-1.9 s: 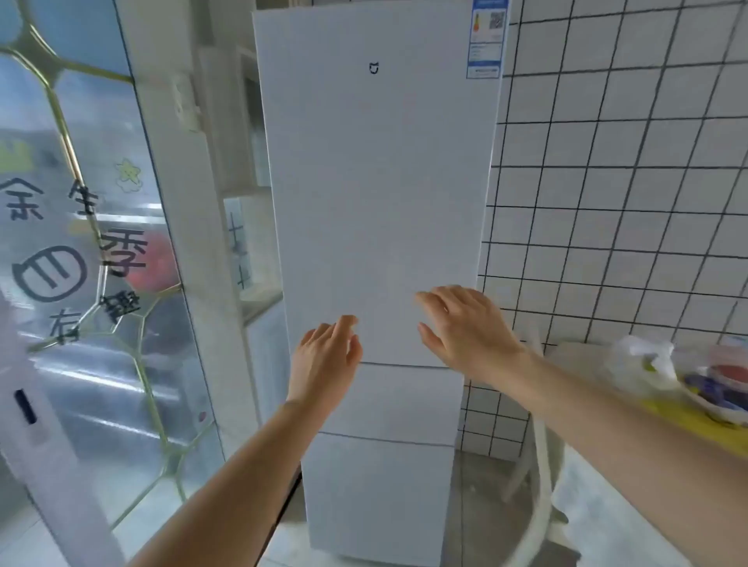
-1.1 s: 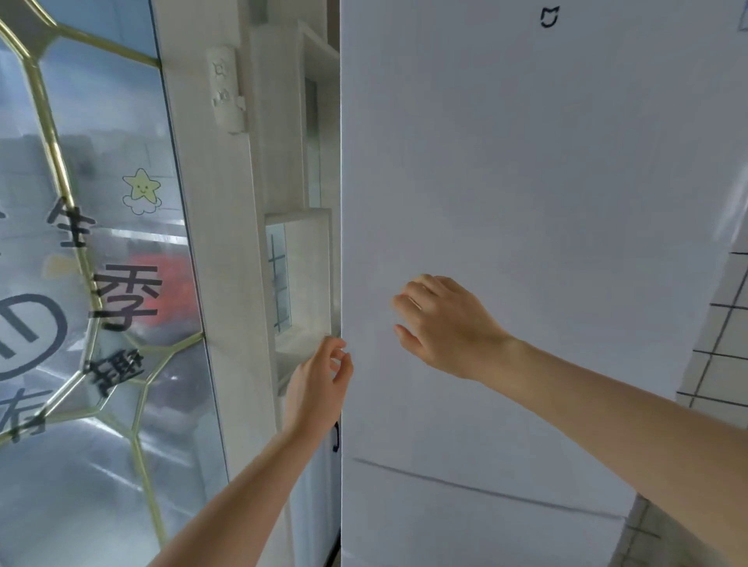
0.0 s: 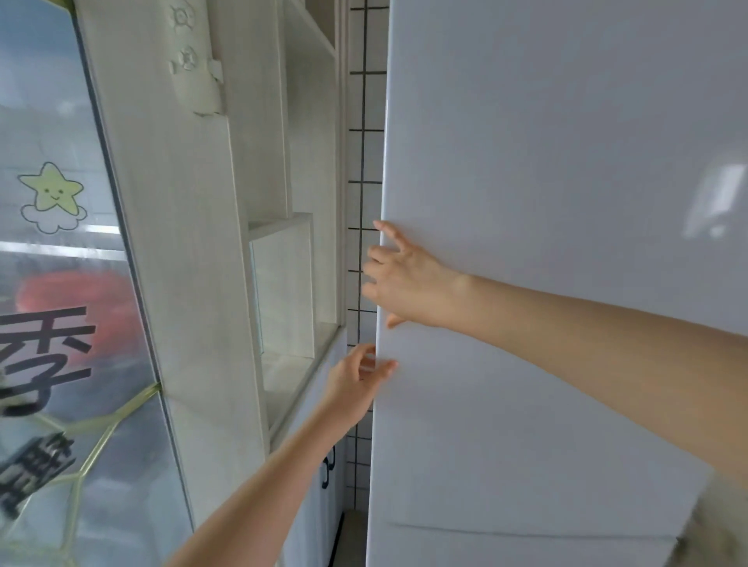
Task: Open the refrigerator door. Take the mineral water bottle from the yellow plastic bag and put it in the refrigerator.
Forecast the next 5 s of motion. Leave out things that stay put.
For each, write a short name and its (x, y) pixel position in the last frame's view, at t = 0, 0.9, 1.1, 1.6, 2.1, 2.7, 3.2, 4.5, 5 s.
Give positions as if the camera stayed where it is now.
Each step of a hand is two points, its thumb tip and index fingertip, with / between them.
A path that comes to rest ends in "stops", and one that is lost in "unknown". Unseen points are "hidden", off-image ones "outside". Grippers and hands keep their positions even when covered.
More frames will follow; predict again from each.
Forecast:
white upper refrigerator door: (561, 234) (591, 283) (627, 314) outside outside outside outside (423, 463) (423, 463)
left hand: (394, 360)/(388, 353) (430, 473)/(407, 453) (468, 522)/(445, 472) outside unknown
right hand: (391, 319)/(382, 283) (488, 368)/(471, 350) (548, 455)/(545, 385) unknown

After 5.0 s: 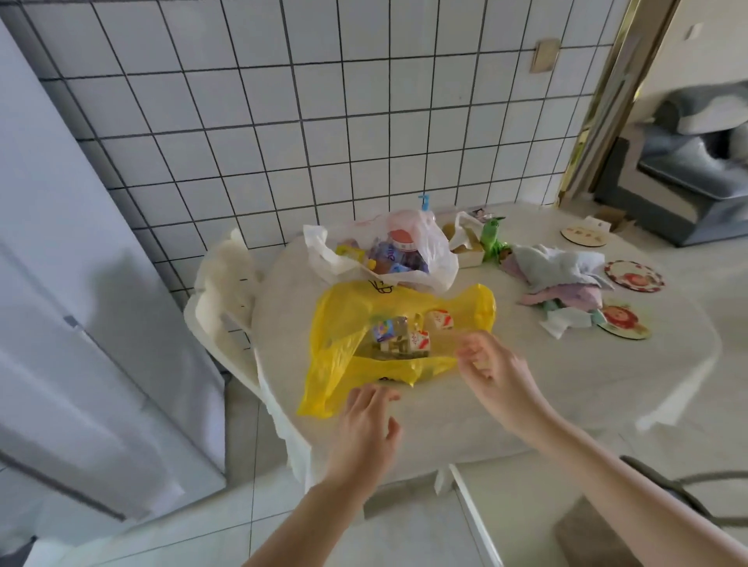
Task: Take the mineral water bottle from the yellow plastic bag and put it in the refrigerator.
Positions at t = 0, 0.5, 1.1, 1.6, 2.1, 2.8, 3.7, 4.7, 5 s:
yellow plastic bag: (392, 341) (392, 341) (392, 341) (393, 335) (405, 328) (405, 326) (400, 331) (396, 326) (395, 327)
left hand: (391, 421)/(398, 396) (392, 358)/(391, 334) (348, 360)/(364, 313) (325, 312)/(325, 313) (325, 276)/(325, 275) (358, 296)/(341, 279) (321, 361)/(322, 346) (348, 324)/(344, 314) (373, 339)/(361, 314)
right hand: (457, 359)/(453, 343) (444, 321)/(439, 314) (421, 325)/(410, 304) (413, 290)/(417, 294) (418, 263)/(416, 264) (385, 296)/(373, 289) (360, 284)/(358, 284) (396, 285)/(394, 287) (423, 324)/(420, 317)

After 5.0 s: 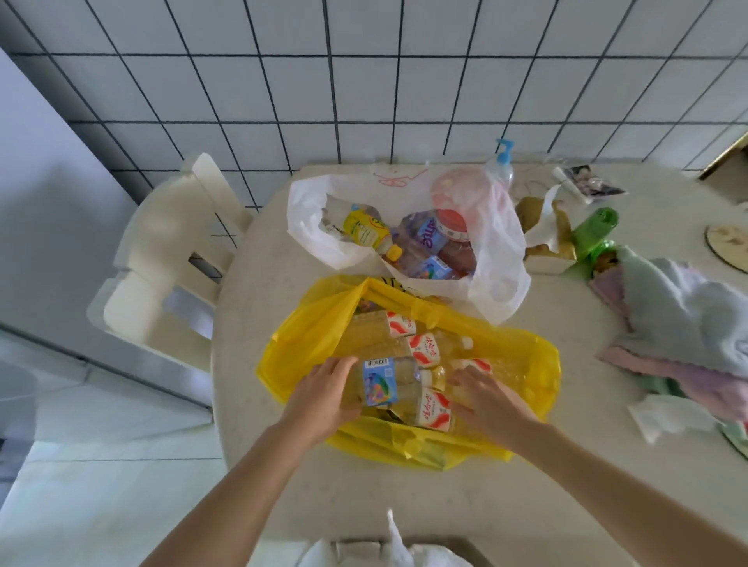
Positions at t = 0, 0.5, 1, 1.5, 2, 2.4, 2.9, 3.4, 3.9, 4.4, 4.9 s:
purple-capped water bottle: (376, 381) (374, 384) (375, 362) (392, 380) (413, 395) (394, 368) outside outside hidden hidden outside
clear water bottle with red-and-white label: (446, 413) (444, 413) (446, 416) (467, 401) (469, 384) (494, 403) outside outside hidden hidden outside
left hand: (362, 406)/(355, 353) (351, 420)/(344, 361) (373, 376)/(352, 334) (409, 392)/(390, 354) (429, 425)/(420, 379) (422, 393)/(389, 342) outside outside unknown
right hand: (445, 399)/(444, 376) (445, 421)/(437, 379) (443, 421)/(437, 385) (463, 432)/(476, 382) (447, 408)/(484, 369) (465, 423)/(516, 382) outside outside unknown

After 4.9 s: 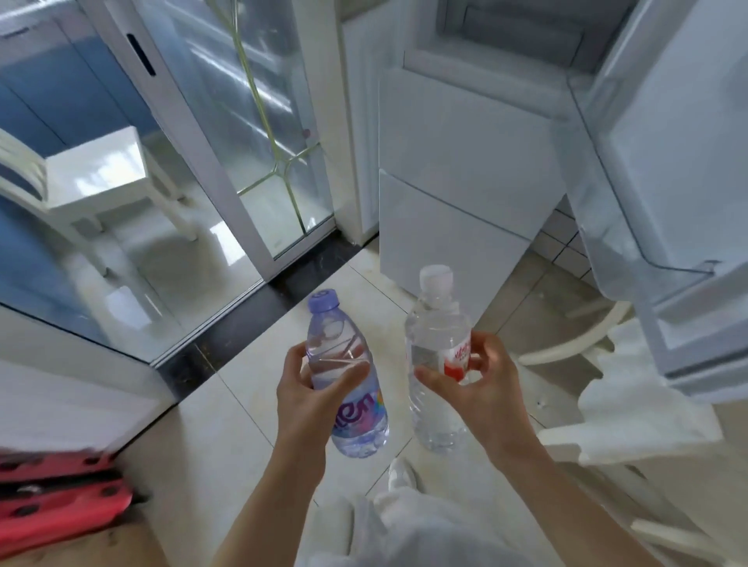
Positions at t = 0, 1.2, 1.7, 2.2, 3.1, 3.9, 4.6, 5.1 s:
purple-capped water bottle: (346, 378) outside outside outside outside outside stops
clear water bottle with red-and-white label: (438, 362) outside outside outside outside outside stops
left hand: (368, 367)/(332, 341) outside outside outside outside outside outside outside
right hand: (415, 370)/(454, 335) outside outside outside outside outside outside outside

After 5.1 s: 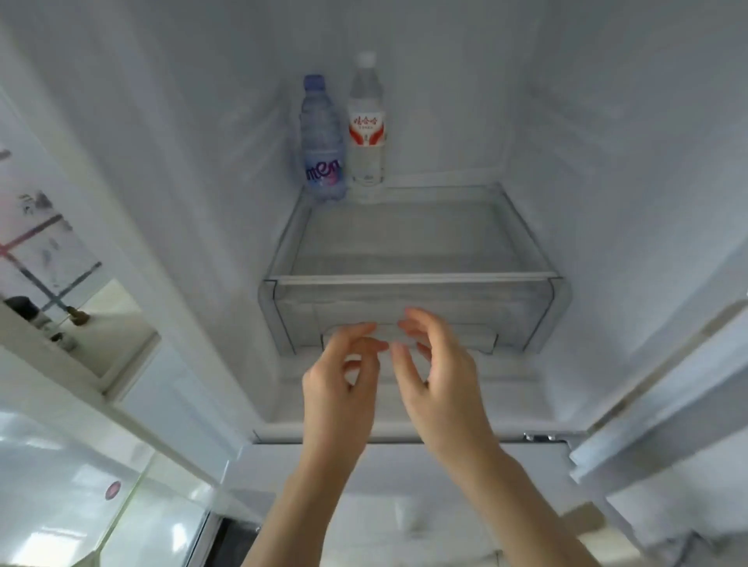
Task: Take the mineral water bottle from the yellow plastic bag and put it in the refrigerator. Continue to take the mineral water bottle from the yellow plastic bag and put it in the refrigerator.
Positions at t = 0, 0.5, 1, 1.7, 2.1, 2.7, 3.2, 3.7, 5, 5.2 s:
left hand: (369, 351)/(381, 330) outside outside unknown
right hand: (394, 344)/(405, 312) outside outside unknown

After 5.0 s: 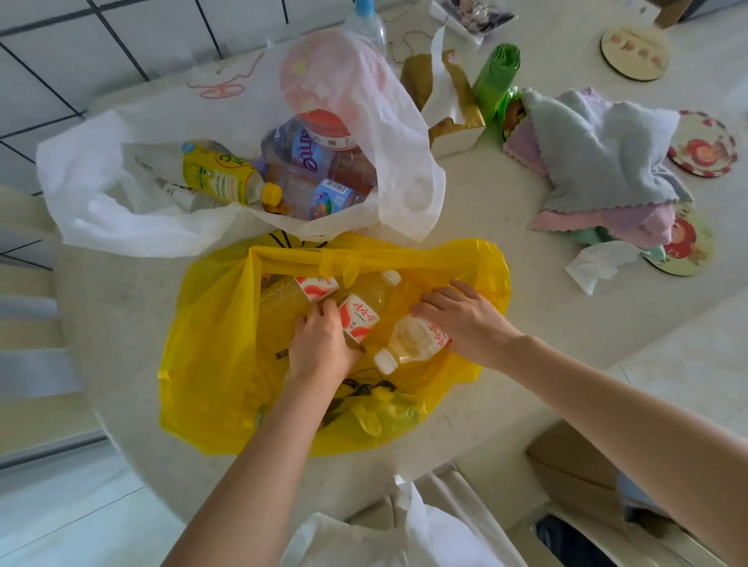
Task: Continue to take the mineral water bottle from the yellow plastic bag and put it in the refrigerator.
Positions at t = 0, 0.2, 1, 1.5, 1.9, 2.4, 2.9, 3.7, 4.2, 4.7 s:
clear water bottle with red-and-white label: (349, 324) (348, 322) outside outside outside outside outside outside outside hidden
clear water bottle with red-and-white label: (427, 333) (427, 326) (541, 545) outside outside outside outside outside outside hidden
left hand: (367, 345)/(330, 301) (363, 349)/(326, 300) outside outside outside outside outside unknown
right hand: (444, 338)/(412, 306) (434, 351)/(416, 295) outside/(519, 497) outside outside outside outside outside outside unknown

